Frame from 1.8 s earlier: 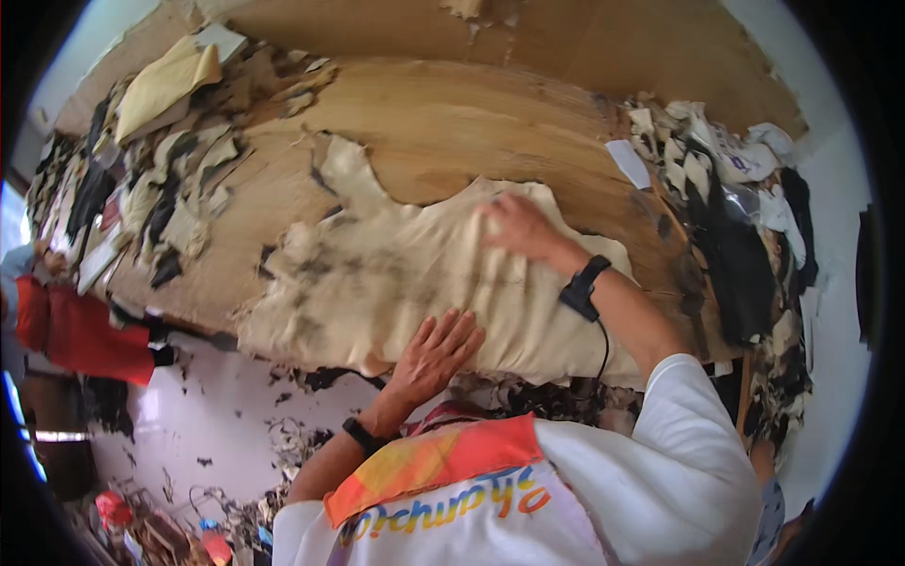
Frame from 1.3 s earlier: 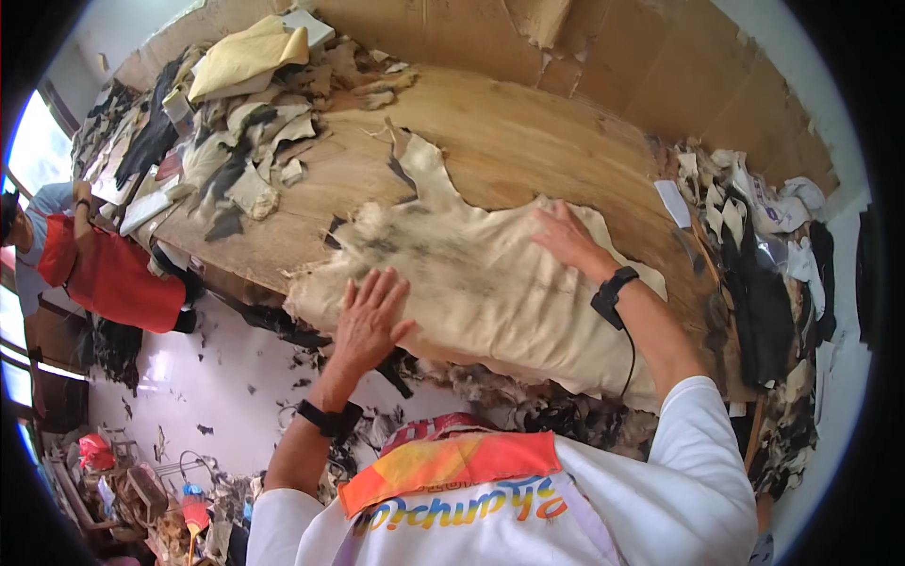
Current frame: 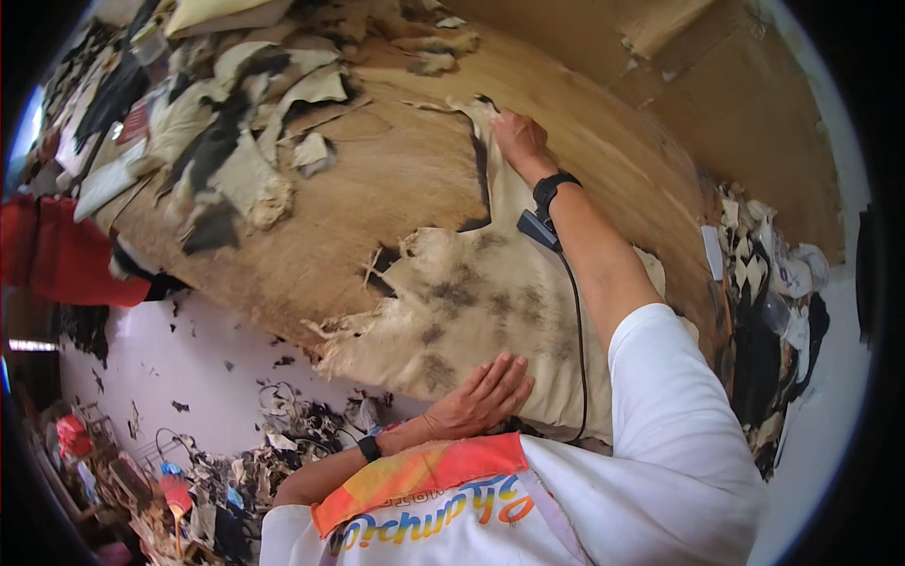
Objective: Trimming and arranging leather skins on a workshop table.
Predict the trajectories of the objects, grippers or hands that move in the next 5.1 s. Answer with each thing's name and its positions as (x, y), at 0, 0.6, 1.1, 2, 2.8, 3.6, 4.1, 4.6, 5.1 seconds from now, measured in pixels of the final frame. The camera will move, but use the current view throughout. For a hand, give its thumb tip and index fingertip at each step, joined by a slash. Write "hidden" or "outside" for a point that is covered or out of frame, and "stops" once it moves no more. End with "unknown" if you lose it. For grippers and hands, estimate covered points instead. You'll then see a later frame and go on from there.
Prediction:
black fur hide with cream underside: (530, 318) (559, 332) (541, 335) (536, 334) (593, 344) (588, 346) (557, 341) (569, 339) (566, 333)
left hand: (503, 401)/(527, 378) (474, 390)/(504, 360) (474, 392)/(500, 365) (422, 375)/(441, 343) (402, 369)/(427, 340) (362, 276)/(343, 259) (408, 192)/(376, 170) (422, 168)/(395, 166) (427, 144)/(403, 120)
right hand: (493, 123)/(501, 122) (413, 238)/(429, 221) (410, 223)/(426, 221) (380, 279)/(387, 258) (454, 325)/(471, 285) (663, 390)/(682, 378) (662, 351)/(679, 345) (667, 339)/(671, 347) (677, 339)/(675, 347)

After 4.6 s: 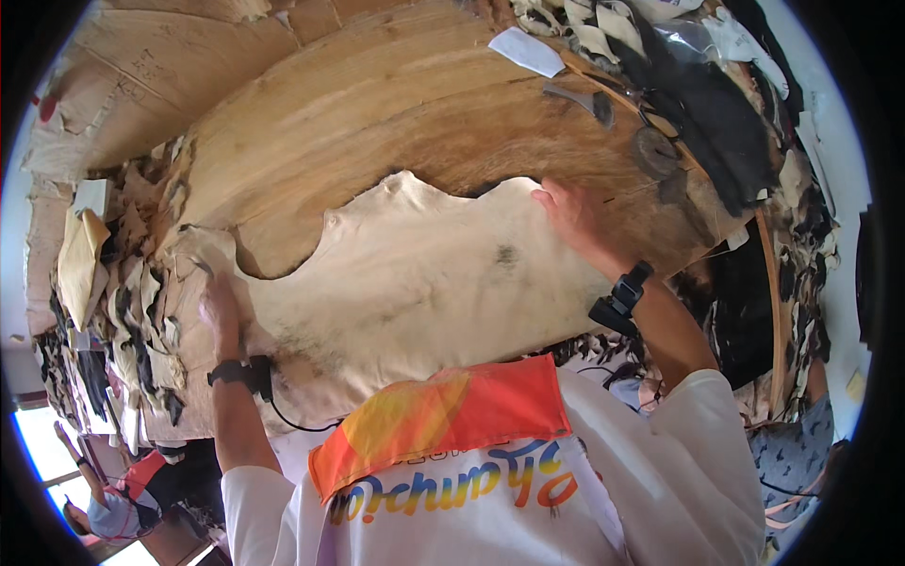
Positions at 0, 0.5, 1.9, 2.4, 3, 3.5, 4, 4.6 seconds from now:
black fur hide with cream underside: (410, 290) (395, 292) (376, 314) (387, 304) (425, 283) (419, 295) (320, 188) (396, 247)
left hand: (223, 272)/(219, 280) (210, 259)/(191, 258) (213, 382)/(221, 379) (232, 382)/(237, 378) (235, 278)/(238, 290) (217, 284)/(221, 291) (53, 255)/(54, 248) (276, 403)/(257, 382)

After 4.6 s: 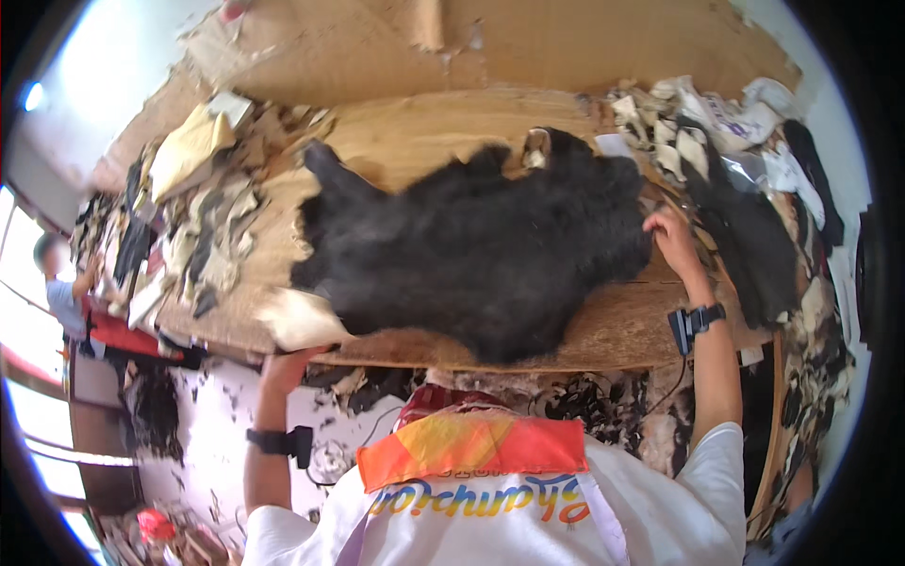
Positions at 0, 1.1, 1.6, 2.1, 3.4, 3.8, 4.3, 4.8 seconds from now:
black fur hide with cream underside: (474, 255) (456, 269) (494, 259) (483, 270) (433, 273) (434, 269) (445, 278) (443, 281)
large black-handled scissors: (689, 221) (689, 221) (689, 221) (682, 212) (587, 390) (447, 447) (438, 468) (435, 464)
left hand: (307, 343)/(300, 321) (359, 423)/(363, 419) (351, 423)/(353, 422) (317, 429)/(318, 426) (330, 414)/(336, 413) (355, 429)/(354, 424) (352, 434)/(346, 429) (352, 435)/(345, 424)
right hand: (656, 228)/(651, 223) (440, 378)/(434, 369) (573, 318)/(571, 307) (701, 225)/(698, 218) (570, 363)/(566, 369) (447, 471)/(451, 458) (439, 482)/(449, 468) (429, 477)/(448, 469)

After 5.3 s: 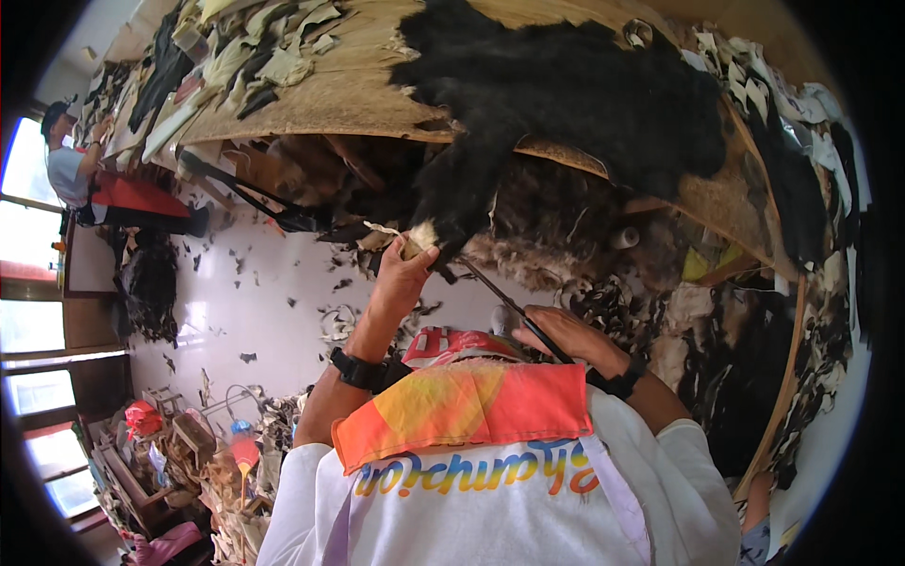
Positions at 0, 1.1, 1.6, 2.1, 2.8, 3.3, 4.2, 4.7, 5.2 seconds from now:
black fur hide with cream underside: (559, 92) (562, 92) (563, 93) (556, 89) (556, 91) (556, 91) (553, 82) stops
large black-handled scissors: (518, 311) (496, 294) (492, 281) (493, 260) (485, 272) (498, 205) (463, 119) (416, 142) (414, 126)
cream and black hide leg scrap: hidden (415, 242) (417, 245) (419, 245) (382, 300) hidden hidden hidden hidden
left hand: (434, 249)/(424, 233) (433, 248)/(420, 231) (433, 250)/(423, 235) (429, 253)/(418, 237) (384, 310)/(382, 301) (369, 141)/(373, 140) (414, 93)/(421, 90) (429, 95)/(434, 96) (428, 95)/(432, 96)
right hand: (518, 334)/(536, 326) (496, 313)/(513, 321) (498, 298)/(516, 308) (500, 277)/(517, 279) (500, 296)/(516, 296) (510, 260)/(515, 261) (461, 189)/(474, 206) (433, 206)/(439, 231) (431, 188)/(436, 204)

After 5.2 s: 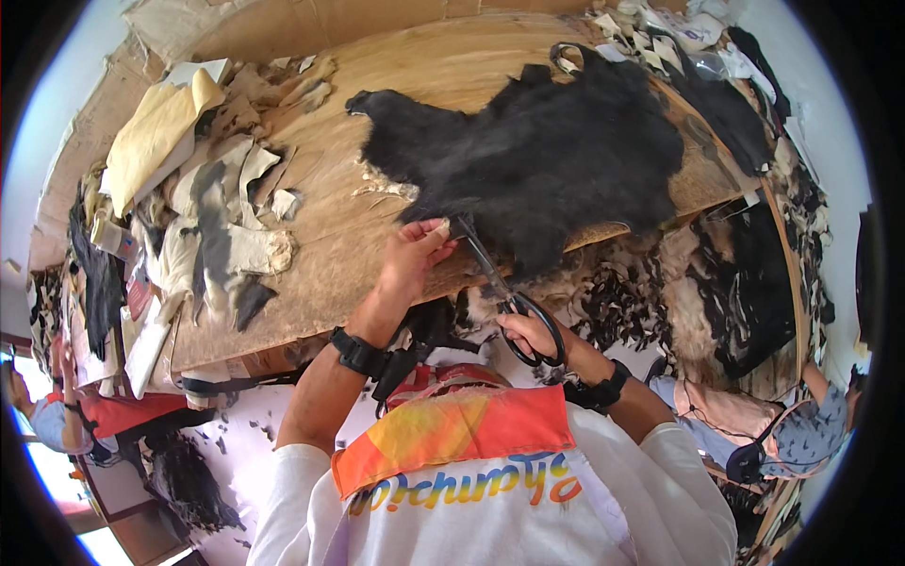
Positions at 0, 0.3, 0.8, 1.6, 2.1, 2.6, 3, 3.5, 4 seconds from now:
black fur hide with cream underside: (537, 158) (538, 155) (534, 160) (540, 158) (533, 164) (532, 155) (528, 176) (526, 203) (521, 203)
large black-handled scissors: (506, 294) (511, 292) (527, 268) (558, 268) (565, 241) (563, 253) (581, 221) (601, 277) (571, 333)
left hand: (442, 226)/(444, 224) (441, 232)/(440, 231) (440, 237)/(438, 239) (366, 414)/(366, 401) (370, 190)/(346, 197) (366, 191)/(357, 200) (367, 199)/(361, 205) (406, 336)/(411, 330) (429, 301)/(434, 302)
right hand: (499, 319)/(507, 329) (511, 316)/(522, 329) (525, 290)/(548, 300) (578, 291)/(581, 284) (592, 251)/(588, 235) (575, 256)/(574, 243) (580, 250)/(585, 248) (600, 299)/(608, 291) (554, 366)/(560, 365)

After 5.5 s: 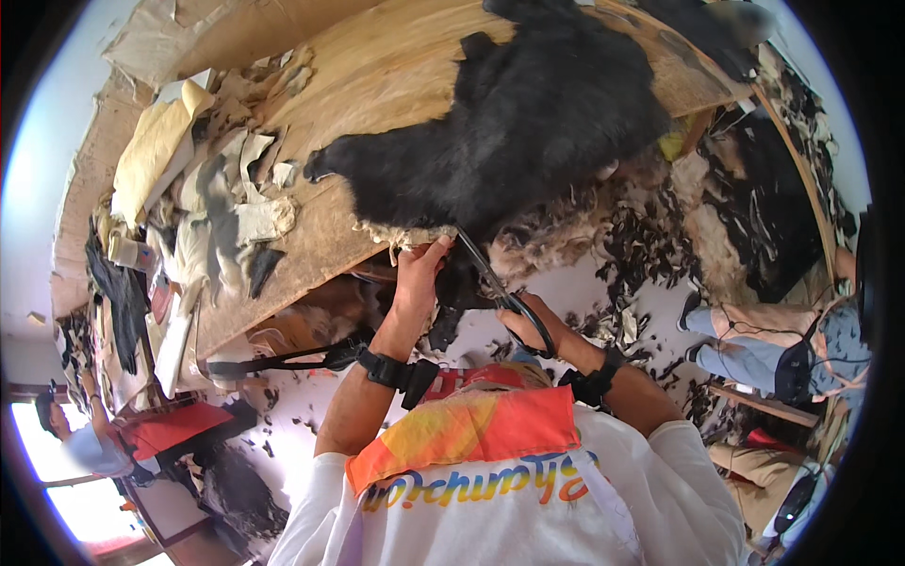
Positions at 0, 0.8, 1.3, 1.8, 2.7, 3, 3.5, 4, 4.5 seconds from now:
black fur hide with cream underside: (509, 134) (513, 141) (517, 143) (520, 142) (517, 138) (515, 141) (518, 132) (518, 132) (525, 119)
large black-handled scissors: (503, 297) (535, 263) (526, 239) (508, 240) (466, 249) (448, 249) (417, 237) (507, 243) (595, 177)
ragged strip of hide: hidden hidden hidden hidden (426, 262) (421, 270) (426, 318) (400, 506) hidden
left hand: (443, 237)/(450, 241) (448, 254)/(455, 259) (457, 260)/(462, 269) (468, 262)/(470, 260) (477, 293)/(473, 286) (470, 308)/(467, 301) (455, 352)/(451, 348) (409, 488)/(394, 491) (448, 257)/(437, 253)
right hand: (499, 316)/(506, 318) (536, 278)/(554, 268) (534, 253)/(547, 240) (517, 263)/(535, 250) (468, 267)/(492, 271) (450, 261)/(470, 270) (424, 253)/(443, 260) (528, 269)/(547, 273) (599, 207)/(607, 217)

